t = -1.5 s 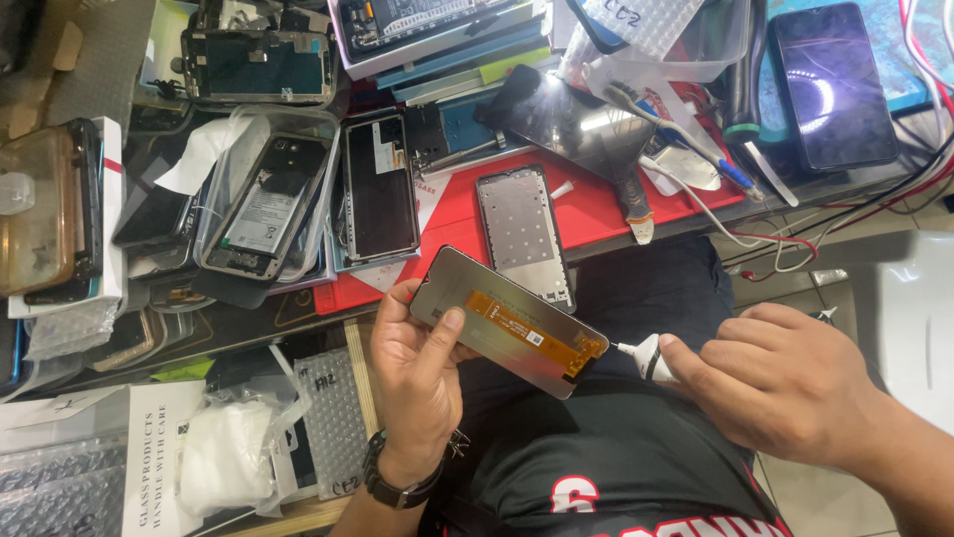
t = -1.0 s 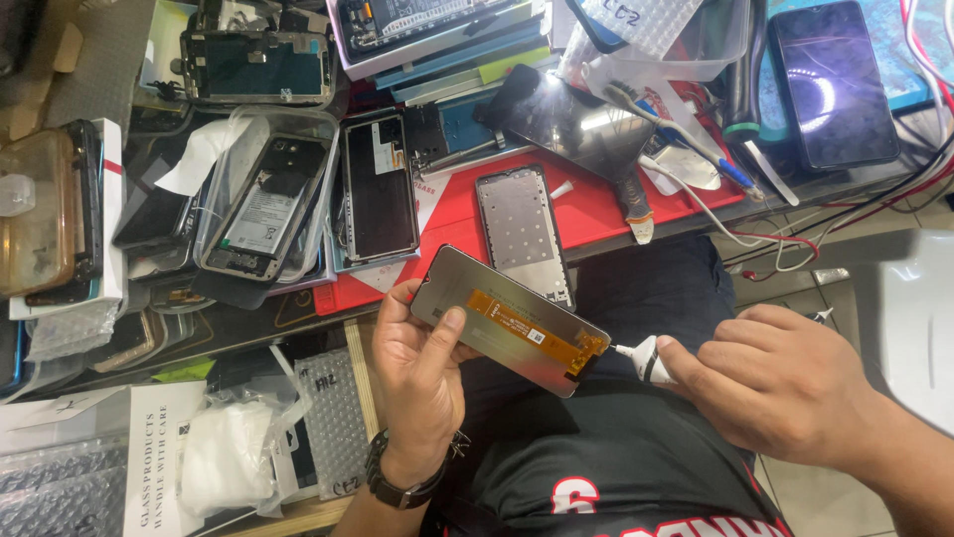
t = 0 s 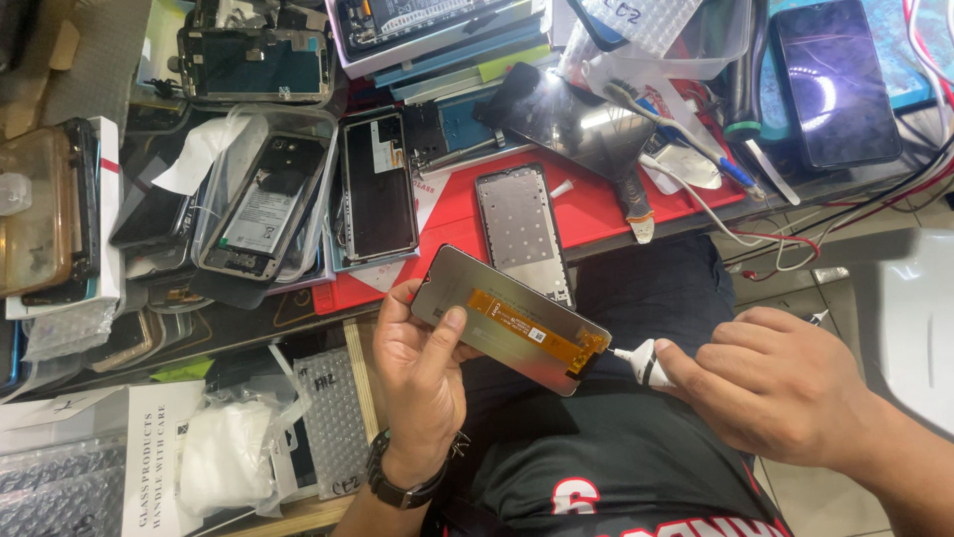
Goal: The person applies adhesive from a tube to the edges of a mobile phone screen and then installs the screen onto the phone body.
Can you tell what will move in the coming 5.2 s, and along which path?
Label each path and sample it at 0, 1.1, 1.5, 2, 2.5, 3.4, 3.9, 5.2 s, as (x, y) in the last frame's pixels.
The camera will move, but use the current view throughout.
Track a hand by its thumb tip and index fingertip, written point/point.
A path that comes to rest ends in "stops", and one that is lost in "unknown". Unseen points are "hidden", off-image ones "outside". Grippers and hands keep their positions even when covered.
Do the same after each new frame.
phone screen with orange flex cable: (510, 319) (511, 319) (508, 316) (496, 314) (528, 341) (390, 336) (424, 334) (594, 369)
adhesive tube with white nozzle: (666, 367) (670, 359) (668, 363) (804, 305) (786, 184) (870, 78) (693, 125) (695, 131)
left hand: (453, 311)/(434, 280) (455, 311)/(436, 280) (450, 309)/(429, 277) (438, 306)/(421, 277) (501, 348)/(484, 309) (323, 336)/(302, 304) (361, 327)/(338, 294) (551, 335)/(545, 290)
right hand: (679, 385)/(661, 346) (677, 373)/(667, 334) (695, 373)/(679, 340) (846, 295)/(844, 288) (757, 216)/(820, 145) (877, 130)/(894, 105) (698, 163)/(709, 157) (655, 355)/(560, 338)

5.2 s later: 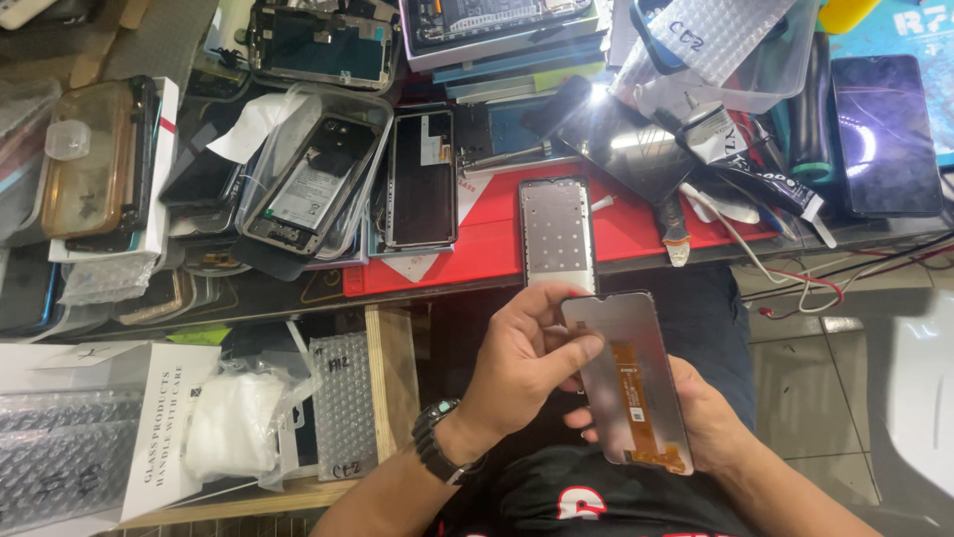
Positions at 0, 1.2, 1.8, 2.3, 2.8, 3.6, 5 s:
phone screen with orange flex cable: (628, 382) (702, 322) (665, 311) (660, 320) (652, 317) (648, 296) (643, 330)
phone body with exposed internals: (558, 242) (560, 198) (568, 249) (564, 266) (579, 278) (599, 291) (612, 312)
left hand: (591, 343)/(589, 299) (598, 223)/(503, 143) (556, 239)/(523, 198) (558, 261)/(523, 216) (580, 279)/(550, 237) (609, 295)/(579, 258) (611, 307)/(607, 227)
right hand: (693, 375)/(590, 349) (727, 357)/(705, 270) (667, 363)/(737, 242) (664, 377)/(751, 248) (653, 374)/(752, 244) (634, 347)/(741, 230) (644, 359)/(709, 245)

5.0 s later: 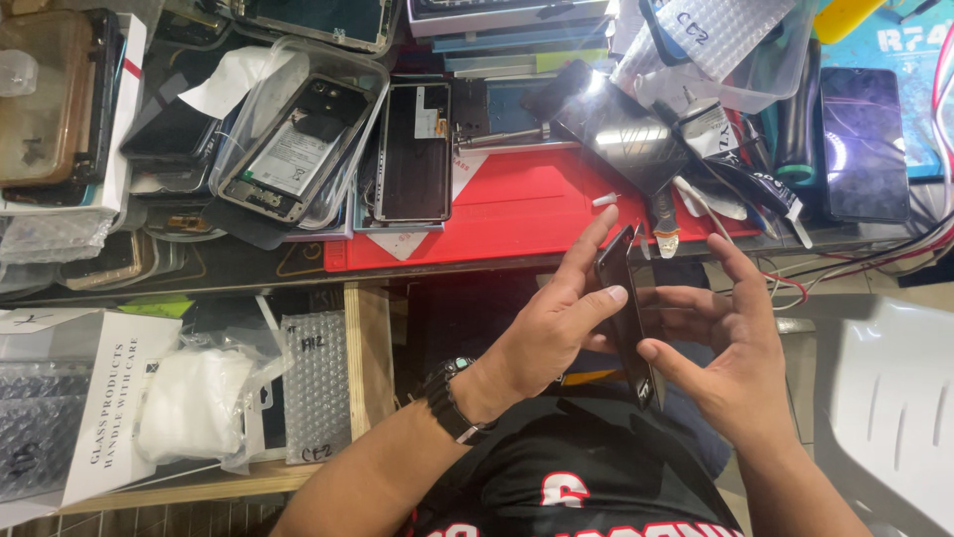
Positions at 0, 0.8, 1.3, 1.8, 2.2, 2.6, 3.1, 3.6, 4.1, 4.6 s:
phone screen with orange flex cable: (642, 318) (641, 312) (639, 314) (633, 309) (626, 308) (613, 305) (631, 311) (624, 319) (610, 334) (594, 309)
phone body with exposed internals: (617, 298) (612, 293) (616, 294) (614, 297) (614, 304) (602, 304) (627, 314) (622, 322) (608, 335) (594, 311)
left hand: (618, 293)/(613, 213) (617, 295)/(591, 201) (621, 307)/(595, 211) (621, 324)/(626, 239) (621, 341)/(633, 242) (609, 350)/(621, 247) (599, 322)/(592, 255) (582, 311)/(588, 273) (560, 289)/(578, 252) (532, 253)/(551, 223)
right hand: (643, 347)/(712, 237) (644, 357)/(717, 236) (641, 359)/(711, 237) (631, 366)/(669, 267) (626, 373)/(657, 279) (614, 392)/(628, 306) (618, 355)/(629, 301) (615, 358)/(624, 313) (708, 316)/(643, 284) (749, 323)/(715, 312)

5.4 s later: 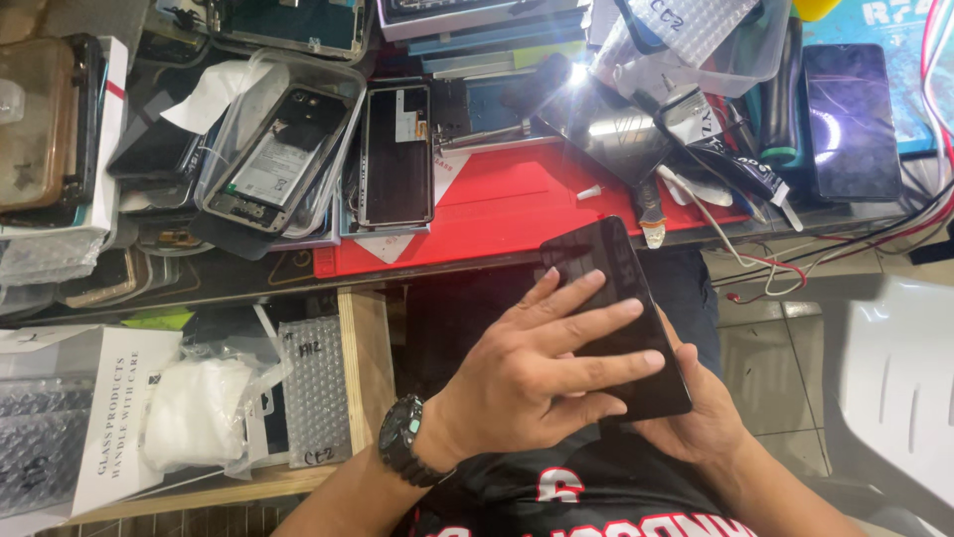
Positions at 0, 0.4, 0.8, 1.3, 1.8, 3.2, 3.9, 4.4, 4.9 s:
phone body with exposed internals: (616, 319) (614, 320) (615, 330) (574, 324) (583, 345) (641, 337) (639, 350) stops
left hand: (621, 413)/(655, 366) (622, 414)/(654, 363) (591, 353)/(565, 288) (549, 297)/(569, 295) (554, 302)/(576, 295) (621, 418)/(614, 403) (647, 452)/(604, 393) (648, 453)/(611, 399) (642, 442)/(620, 413)
right hand: (698, 345)/(631, 301) (689, 340)/(621, 305) (626, 403)/(624, 306) (781, 441)/(826, 324) (663, 355)/(567, 330) (675, 365)/(611, 319) (690, 375)/(608, 326) (692, 383)/(606, 337) (690, 380)/(611, 327)

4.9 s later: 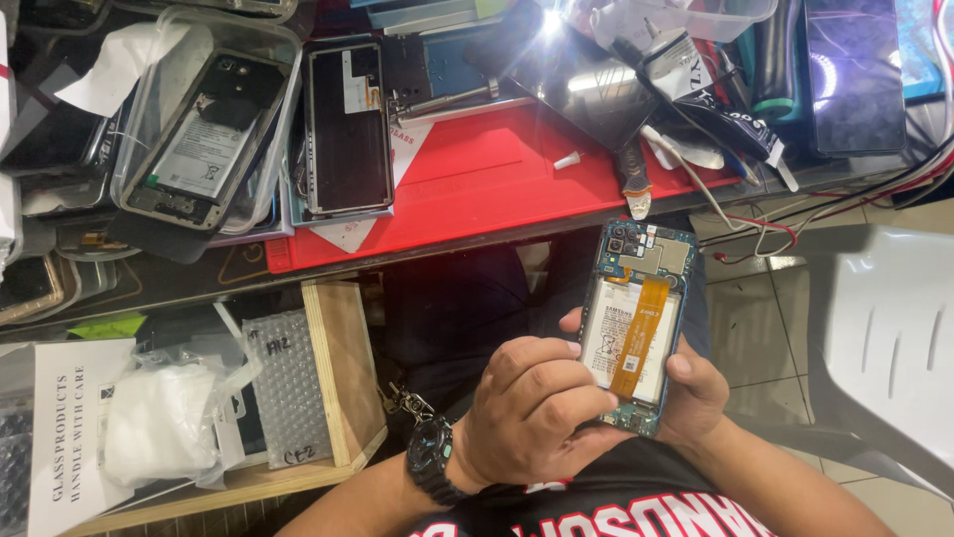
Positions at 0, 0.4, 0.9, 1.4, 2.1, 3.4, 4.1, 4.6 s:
phone body with exposed internals: (634, 327) (633, 326) (628, 323) (639, 320) (657, 308) (658, 324) (663, 315) (666, 313)
left hand: (632, 425)/(609, 400) (635, 423)/(602, 413) (627, 414)/(615, 410) (621, 415)/(610, 416) (612, 418)/(616, 419) (624, 421)/(634, 411) (603, 395)/(608, 384) (603, 393)/(607, 379)
right hand: (681, 356)/(596, 301) (681, 356)/(599, 294) (675, 348)/(592, 290) (681, 356)/(607, 286) (678, 351)/(621, 276) (693, 377)/(611, 295) (680, 366)/(638, 284) (672, 365)/(643, 292)

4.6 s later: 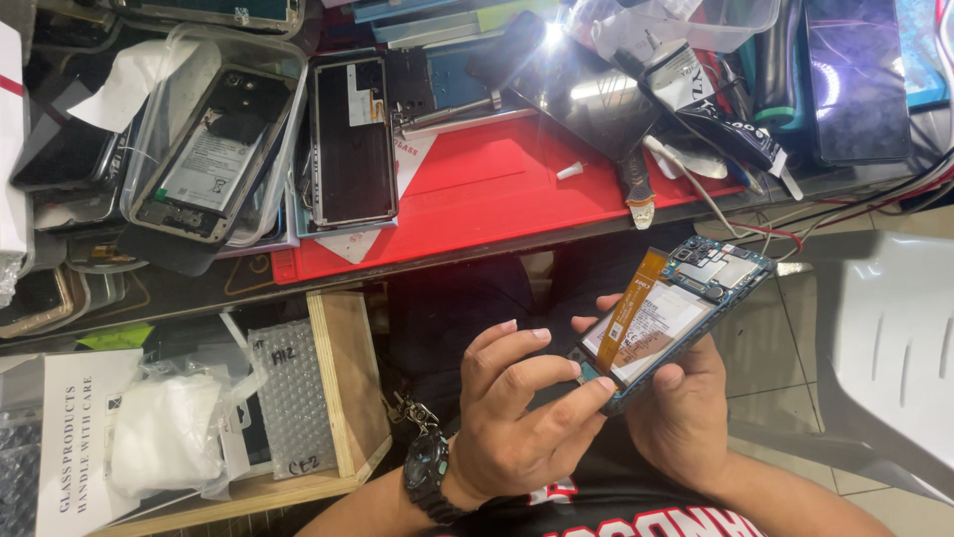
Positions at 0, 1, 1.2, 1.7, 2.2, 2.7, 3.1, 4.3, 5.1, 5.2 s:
phone body with exposed internals: (668, 322) (651, 319) (602, 346) (562, 342) (558, 357) (553, 358) (553, 359) (553, 371) (543, 377) (542, 377)
left hand: (605, 403)/(608, 389) (624, 473)/(613, 397) (589, 397)/(510, 276) (563, 365)/(505, 260) (548, 362)/(533, 310) (553, 375)/(540, 333) (556, 371)/(541, 335) (542, 381)/(548, 356) (532, 387)/(537, 365) (531, 389)/(535, 366)
right hand: (674, 376)/(645, 300) (658, 373)/(615, 298) (646, 390)/(591, 327) (582, 388)/(579, 338) (577, 403)/(575, 351) (564, 372)/(555, 356) (562, 371)/(554, 353) (561, 386)/(570, 366) (561, 396)/(572, 367) (563, 396)/(573, 368)

